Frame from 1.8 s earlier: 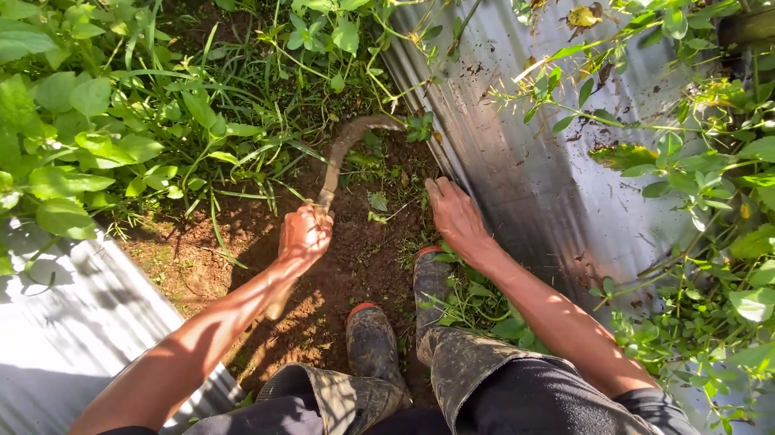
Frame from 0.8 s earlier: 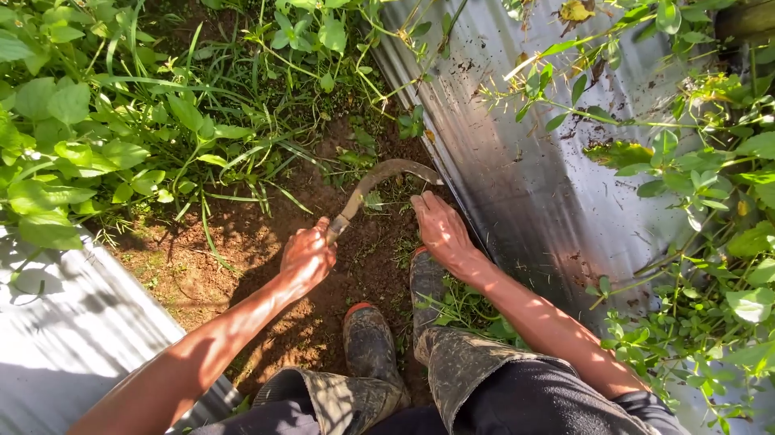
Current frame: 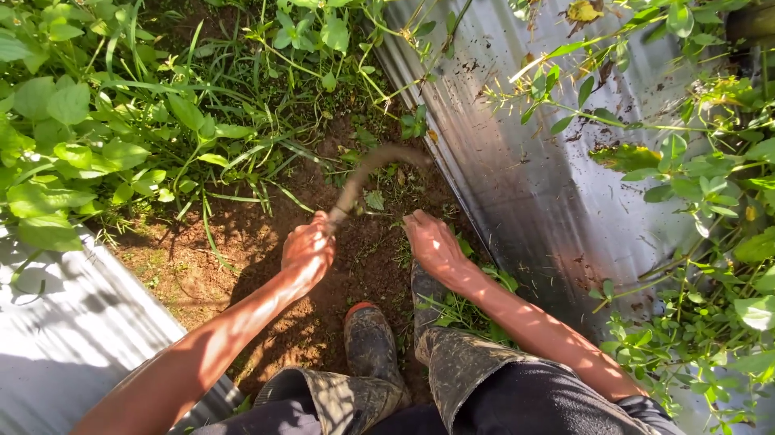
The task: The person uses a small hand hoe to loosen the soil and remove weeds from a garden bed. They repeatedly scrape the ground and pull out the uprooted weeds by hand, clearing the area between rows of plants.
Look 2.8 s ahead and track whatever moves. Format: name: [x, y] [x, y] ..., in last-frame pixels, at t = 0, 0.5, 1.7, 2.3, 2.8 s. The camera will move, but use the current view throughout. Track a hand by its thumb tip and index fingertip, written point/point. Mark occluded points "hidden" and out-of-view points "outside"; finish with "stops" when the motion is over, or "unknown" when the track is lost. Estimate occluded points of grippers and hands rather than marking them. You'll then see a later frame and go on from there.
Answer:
curved sickle with wooden handle: [340, 210] [314, 201] [275, 195] [294, 188] [340, 222]
small leafy weed clump: [360, 149] [360, 149] [360, 149] [360, 149] [381, 181]
left hand: [321, 220]/[326, 241] [308, 229]/[313, 229] [270, 224]/[285, 229] [299, 219]/[310, 232] [355, 243]/[340, 246]
right hand: [409, 234]/[408, 230] [428, 172]/[432, 168] [395, 189]/[386, 168] [387, 272]/[390, 250] [387, 270]/[386, 257]

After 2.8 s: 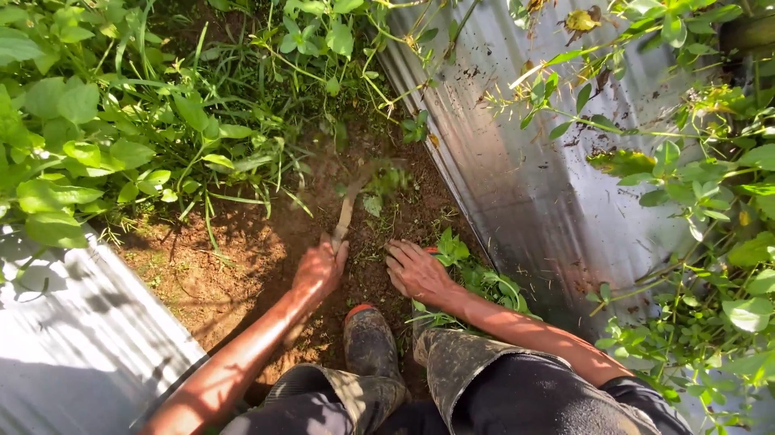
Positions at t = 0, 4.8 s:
curved sickle with wooden handle: [343, 225] [321, 234]
small leafy weed clump: [385, 184] [385, 249]
left hand: [357, 245]/[342, 249] [310, 248]/[315, 246]
right hand: [389, 273]/[388, 260] [378, 279]/[389, 279]

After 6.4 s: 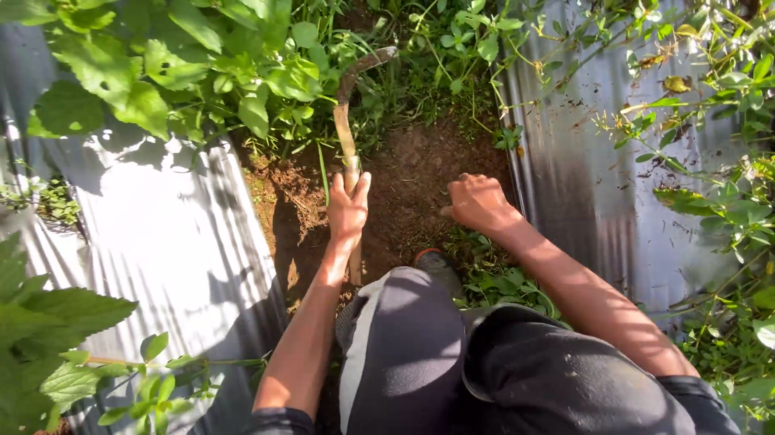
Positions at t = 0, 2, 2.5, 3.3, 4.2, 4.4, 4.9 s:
curved sickle with wooden handle: [351, 163] [303, 232] [310, 202] [322, 210] [321, 205] [329, 208] [336, 212]
bunch of long grass weeds: hidden [387, 89] [387, 89] [387, 89] [387, 109] [385, 113] [388, 150]
left hand: [367, 175]/[356, 182] [321, 247]/[313, 256] [321, 211]/[323, 222] [342, 224]/[331, 229] [335, 216]/[323, 223] [343, 217]/[327, 221] [349, 230]/[343, 235]
right hand: [457, 208]/[458, 203] [343, 126]/[336, 129] [347, 143]/[357, 146] [349, 141]/[354, 140] [385, 145]/[384, 138] [385, 141]/[383, 132] [399, 201]/[398, 182]

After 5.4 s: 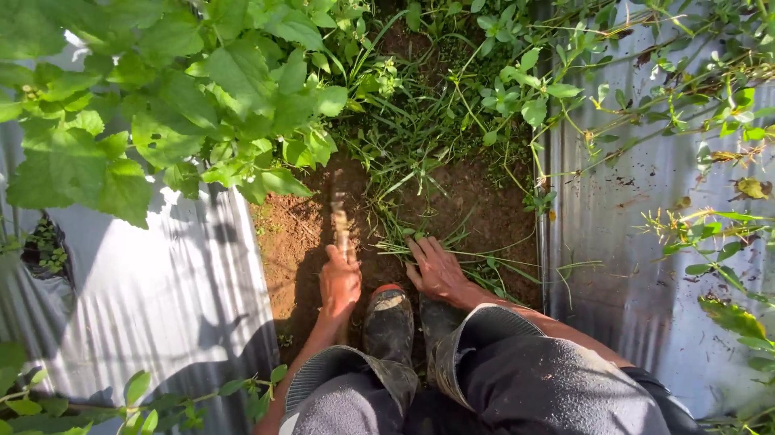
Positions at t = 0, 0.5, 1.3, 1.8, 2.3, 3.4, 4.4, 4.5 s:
curved sickle with wooden handle: [340, 232] [327, 232] [352, 260] [360, 227] [351, 213] [341, 212] [360, 231] [338, 218]
bunch of long grass weeds: [418, 236] [420, 235] [416, 234] [418, 234] [413, 226] [415, 211] stops
left hand: [358, 254]/[350, 253] [339, 254]/[337, 254] [358, 284]/[340, 279] [356, 230]/[367, 241] [338, 222]/[363, 244] [333, 219]/[362, 239] [343, 243]/[362, 248] [335, 234]/[354, 242]

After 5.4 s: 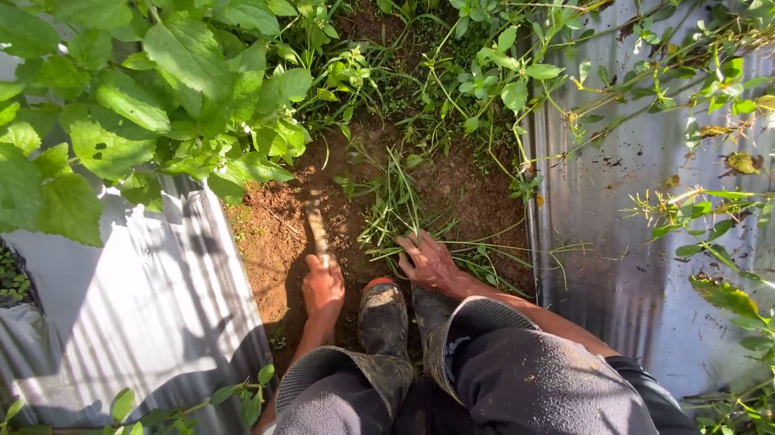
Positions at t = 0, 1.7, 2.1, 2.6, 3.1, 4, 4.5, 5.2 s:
curved sickle with wooden handle: [320, 242] [318, 234] [329, 209] [357, 184] [357, 165] [365, 168] [381, 188] [353, 177]
bunch of long grass weeds: [400, 220] [445, 252] [441, 245] [441, 245] [441, 245] [441, 245] [441, 245] [429, 229]
left hand: [324, 254]/[334, 261] [328, 258]/[323, 251] [338, 227]/[324, 219] [360, 195]/[357, 202] [357, 188]/[369, 173] [355, 189]/[365, 196] [371, 214]/[382, 217] [355, 187]/[369, 209]
right hand: [400, 253]/[394, 239] [420, 252]/[410, 223] [394, 195]/[397, 176] [449, 132]/[444, 113] [438, 174]/[445, 155] [474, 161]/[453, 143] [439, 185]/[439, 167] [427, 245]/[443, 226]

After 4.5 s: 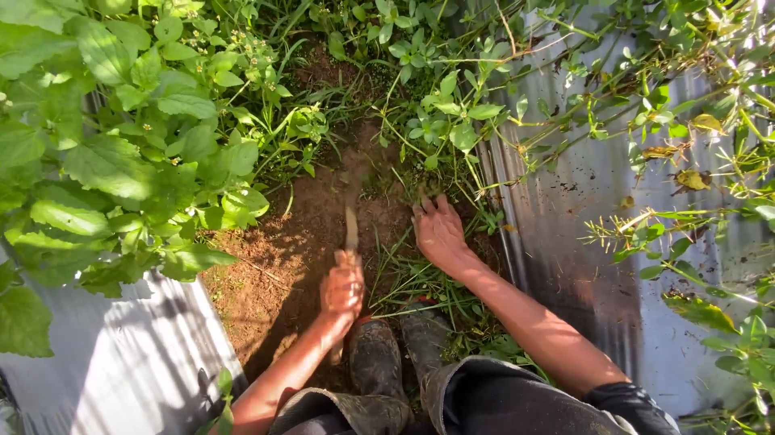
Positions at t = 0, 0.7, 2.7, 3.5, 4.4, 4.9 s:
curved sickle with wooden handle: [351, 236] [322, 229] [355, 227] [364, 232] [372, 254] [369, 257]
left hand: [344, 263]/[356, 264] [326, 239]/[343, 258] [339, 248]/[354, 246] [355, 251]/[369, 260] [355, 265]/[361, 263] [368, 272]/[376, 270]
right hand: [410, 224]/[409, 206] [406, 285]/[420, 263] [406, 286]/[419, 263] [411, 290]/[422, 268] stops

